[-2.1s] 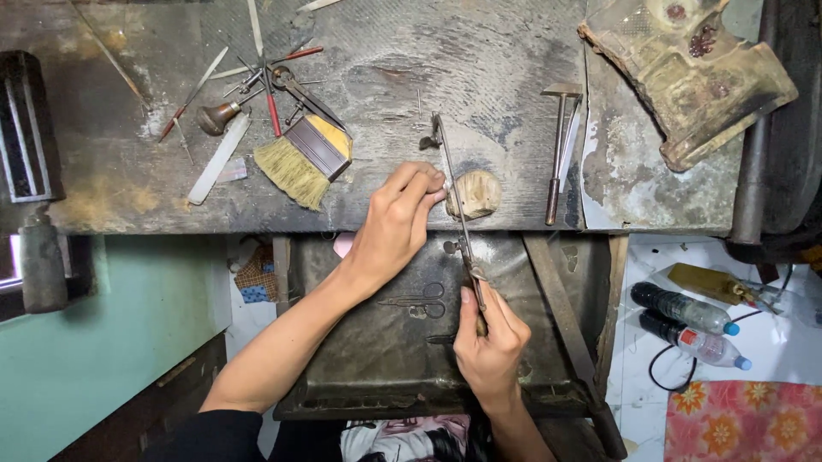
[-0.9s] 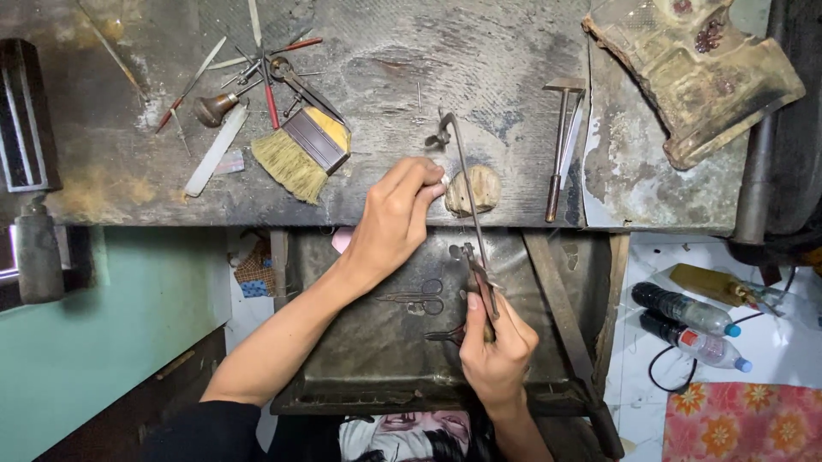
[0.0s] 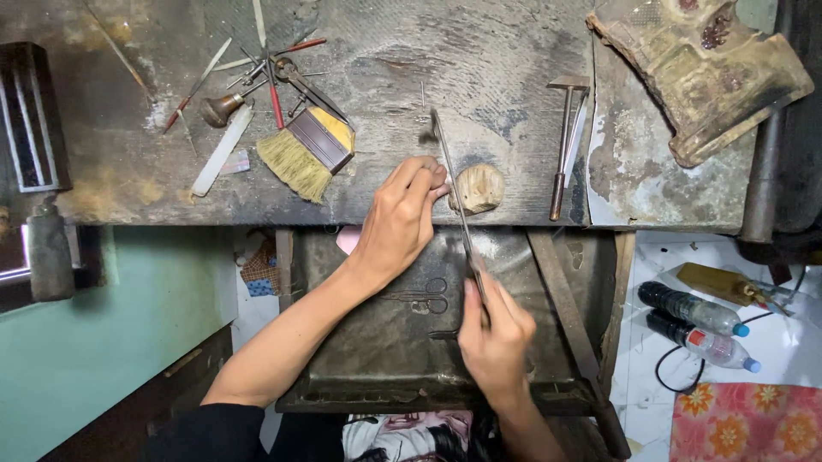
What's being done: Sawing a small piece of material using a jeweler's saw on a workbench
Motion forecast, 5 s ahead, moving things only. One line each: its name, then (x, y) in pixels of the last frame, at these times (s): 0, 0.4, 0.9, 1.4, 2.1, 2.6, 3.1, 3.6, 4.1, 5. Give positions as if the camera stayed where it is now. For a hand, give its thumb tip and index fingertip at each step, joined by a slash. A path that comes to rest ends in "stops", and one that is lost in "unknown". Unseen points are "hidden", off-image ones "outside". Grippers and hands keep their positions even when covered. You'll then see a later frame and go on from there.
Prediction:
jeweler's saw: (461, 218) (458, 197) (471, 217) (459, 209) (456, 190) (459, 207) stops
right hand: (469, 285)/(473, 259) (463, 266)/(465, 243) (475, 293)/(473, 287) (465, 281)/(467, 265) (461, 263)/(464, 242) (464, 278)/(469, 250) (468, 280)/(474, 263) (465, 286)/(465, 270) (461, 279)/(462, 261) (463, 281)/(469, 258)

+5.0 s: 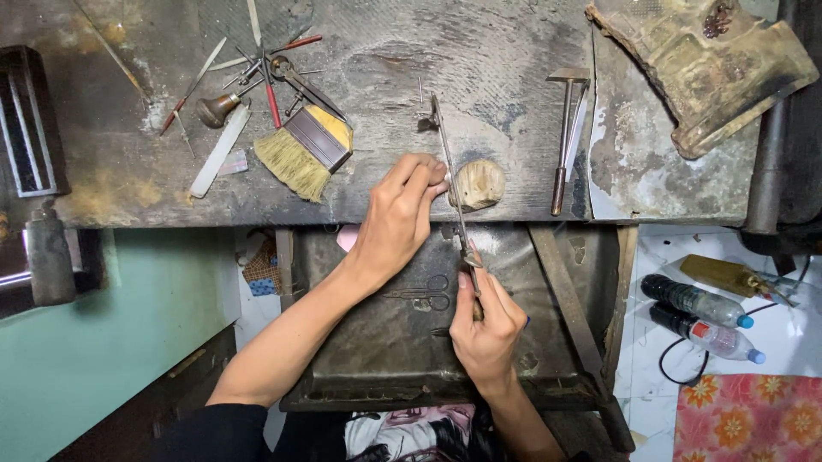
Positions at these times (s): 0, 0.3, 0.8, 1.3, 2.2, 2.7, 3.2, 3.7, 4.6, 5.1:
jeweler's saw: (457, 205) (462, 223) (456, 181) (456, 202) (460, 186) (481, 215) (549, 227) (557, 234) (569, 191) (572, 180)
left hand: (436, 179)/(440, 180) (433, 178)/(436, 183) (446, 179)/(440, 184) (444, 182)/(443, 183) (446, 179)/(442, 182) (445, 181)/(443, 183) (446, 184)/(449, 171) (433, 212)/(451, 196) (458, 294)/(463, 262) (336, 191)/(296, 155)
right hand: (465, 278)/(470, 256) (466, 295)/(471, 269) (462, 260)/(457, 249) (461, 268)/(457, 256) (461, 266)/(456, 265) (467, 281)/(461, 284) (516, 292)/(524, 275) (517, 298)/(528, 282) (594, 248)/(617, 232) (615, 245)/(651, 228)

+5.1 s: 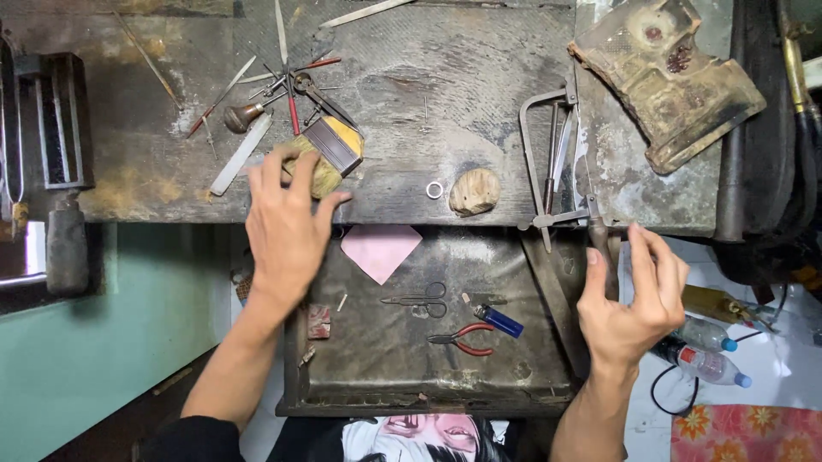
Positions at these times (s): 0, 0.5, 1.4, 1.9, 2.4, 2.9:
small silver ring: (434, 190) (434, 190) (376, 229) (368, 229) (369, 230) (349, 217)
flat brush with yellow handle: (322, 153) (466, 271) (459, 168) (410, 194) (435, 213) (398, 190)
left hand: (348, 193)/(316, 157) (434, 263)/(436, 274) (378, 234)/(373, 221) (373, 234)/(366, 222) (371, 241)/(370, 225) (352, 225)/(345, 216)
right hand: (600, 243)/(631, 227) (468, 278)/(469, 236) (482, 138)/(476, 79) (431, 213)/(418, 141) (466, 254)/(432, 195) (444, 227)/(395, 172)

